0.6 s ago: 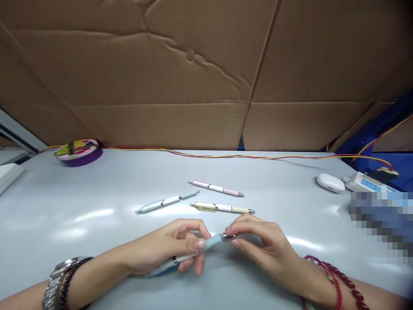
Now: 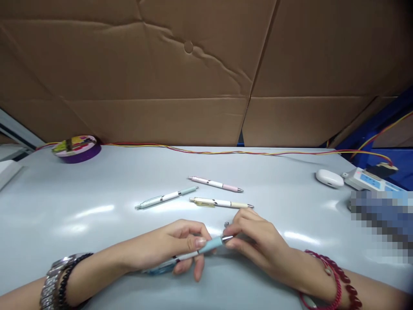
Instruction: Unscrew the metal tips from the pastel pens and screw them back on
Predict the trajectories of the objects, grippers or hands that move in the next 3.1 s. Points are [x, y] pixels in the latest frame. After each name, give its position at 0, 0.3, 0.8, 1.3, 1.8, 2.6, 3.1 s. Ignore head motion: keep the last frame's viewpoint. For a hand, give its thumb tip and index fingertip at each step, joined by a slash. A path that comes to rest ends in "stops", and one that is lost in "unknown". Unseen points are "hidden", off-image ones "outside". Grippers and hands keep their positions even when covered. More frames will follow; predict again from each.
pastel blue pen: [187, 255] [188, 257] [190, 260] [192, 259] [196, 259] [197, 256] [199, 257]
right hand: [229, 241]/[226, 243] [228, 253]/[221, 239] [232, 247]/[227, 249] [230, 245]/[227, 242] [231, 252]/[227, 247] [228, 257]/[220, 244] [225, 250]/[230, 252]

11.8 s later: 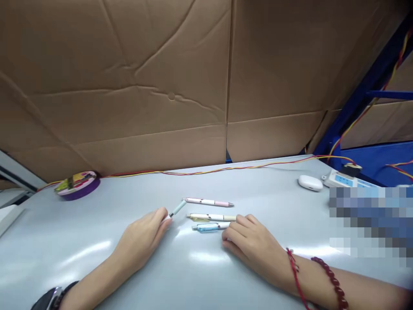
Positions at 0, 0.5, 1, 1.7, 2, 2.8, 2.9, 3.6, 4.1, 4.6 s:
pastel green pen: [169, 216] [189, 259] [186, 259] [186, 257] [186, 258] [187, 262] [187, 261] [188, 265] [189, 266] [187, 263]
metal pen tip: [219, 245] [217, 243] [215, 242] [211, 242] [214, 242] [213, 248] [214, 246] [215, 254] [215, 258] [219, 238]
left hand: [167, 219]/[163, 229] [183, 262]/[198, 252] [184, 258]/[190, 260] [185, 256]/[189, 261] [185, 257]/[186, 263] [187, 257]/[187, 266] [186, 257]/[186, 265] [188, 262]/[189, 270] [189, 262]/[189, 275] outside/[196, 303]
right hand: [225, 236]/[230, 246] [220, 247]/[215, 249] [211, 246]/[212, 245] [212, 244]/[210, 244] [213, 247]/[210, 245] [207, 257]/[209, 252] [210, 258]/[206, 247] [206, 260]/[216, 261] [207, 271]/[221, 267] [209, 242]/[224, 251]

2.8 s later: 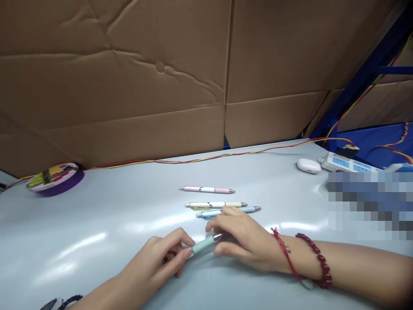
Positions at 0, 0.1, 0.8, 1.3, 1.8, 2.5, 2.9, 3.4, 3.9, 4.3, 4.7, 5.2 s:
pastel blue pen: [223, 212] [223, 212] [223, 212] [223, 212] [223, 212] [223, 212] [223, 212] [223, 212] [223, 212] [224, 214] [223, 231] [208, 233]
pastel green pen: [190, 252] [190, 251] [192, 256] [193, 257] [192, 256] [191, 269] [193, 273] [195, 257] [212, 193] [211, 192] [206, 212] [202, 209]
pastel yellow pen: [216, 205] [216, 205] [216, 205] [216, 205] [216, 205] [216, 205] [216, 205] [216, 205] [216, 205] [215, 206] [213, 217] [204, 216]
pastel pink pen: [207, 189] [207, 189] [207, 189] [207, 189] [207, 189] [207, 189] [207, 189] [207, 189] [207, 189] [207, 185] [202, 205] [202, 201]
metal pen tip: [217, 236] [217, 234] [220, 243] [219, 246] [223, 226] [223, 240] [226, 248] hidden hidden hidden hidden hidden
left hand: [190, 248]/[190, 256] [189, 247]/[189, 255] [191, 252]/[193, 260] [192, 253]/[193, 265] outside/[203, 293] outside outside/[177, 309] [184, 265]/[188, 275] [175, 245]/[194, 228] [176, 244]/[193, 223] [184, 226]/[181, 195] [200, 226]/[198, 200]
right hand: [212, 248]/[213, 241] [215, 247]/[210, 236] [212, 251]/[220, 249] [214, 262]/[226, 255] [214, 231]/[229, 239] [215, 256]/[227, 254] [224, 262]/[211, 253] [227, 274]/[217, 276] [236, 185]/[236, 187] [224, 220]/[215, 189] [226, 202]/[218, 181] [215, 178]/[204, 180]

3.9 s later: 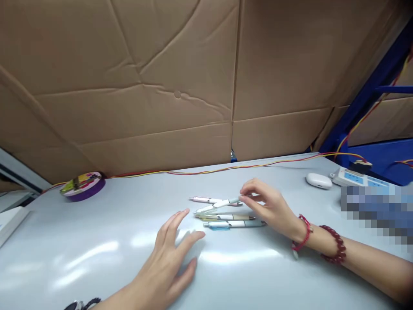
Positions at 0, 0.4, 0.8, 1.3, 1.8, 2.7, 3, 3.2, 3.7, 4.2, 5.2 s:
pastel blue pen: [235, 224] [232, 224] [230, 237] [217, 237] [214, 235] [201, 262] [212, 270] [210, 269] [205, 266] [201, 268] [195, 265]
pastel green pen: [221, 204] [220, 203] [215, 222] [211, 219] [208, 218] [203, 214] stops
pastel yellow pen: [225, 217] [223, 217] [221, 228] [213, 226] [210, 223] [203, 220] stops
pastel pink pen: [213, 201] [215, 197] [210, 217] [210, 214] [205, 211] [201, 207] stops
metal pen tip: [264, 224] hidden hidden hidden hidden [228, 262] [229, 257] [232, 256] [230, 249] [226, 249] [235, 220]
left hand: [185, 254]/[203, 238] [186, 253]/[202, 233] [193, 236]/[192, 204] [208, 236]/[207, 211] [201, 233]/[202, 228] [209, 266]/[200, 265] [217, 270]/[203, 282] [222, 274]/[205, 282] [216, 265]/[204, 278] [217, 265]/[202, 276] [210, 265]/[215, 252]
right hand: [243, 197]/[243, 199] [232, 232]/[223, 201] [234, 213]/[226, 193] [223, 189]/[213, 191] [226, 210]/[230, 218] [227, 268]/[238, 263] [233, 262]/[233, 262] [231, 261]/[226, 252] [223, 263]/[224, 249] [228, 252]/[230, 252] [234, 222]/[237, 223]

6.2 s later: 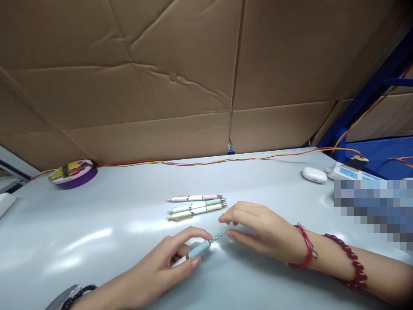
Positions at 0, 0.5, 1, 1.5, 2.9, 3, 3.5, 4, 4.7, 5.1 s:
pastel blue pen: [187, 257] [186, 265] [187, 233] [176, 223] stops
pastel yellow pen: [197, 211] [197, 211] [197, 211] [197, 210] [191, 268] [191, 268] [193, 268] [192, 264] stops
left hand: [203, 257]/[210, 244] [204, 263]/[204, 263] [190, 236]/[193, 230] [189, 244]/[198, 246] [205, 267]/[195, 276] [205, 265]/[194, 276] [208, 268]/[198, 280] [206, 261]/[197, 274] [206, 259]/[199, 272] [206, 259]/[199, 270]
right hand: [230, 232]/[219, 228] [218, 258]/[215, 256] [227, 207]/[223, 205] [226, 206]/[226, 210] [221, 271]/[230, 265] [221, 262]/[228, 262] [222, 262]/[235, 264] [222, 260]/[227, 259] [221, 260]/[217, 257] [220, 258]/[218, 256]

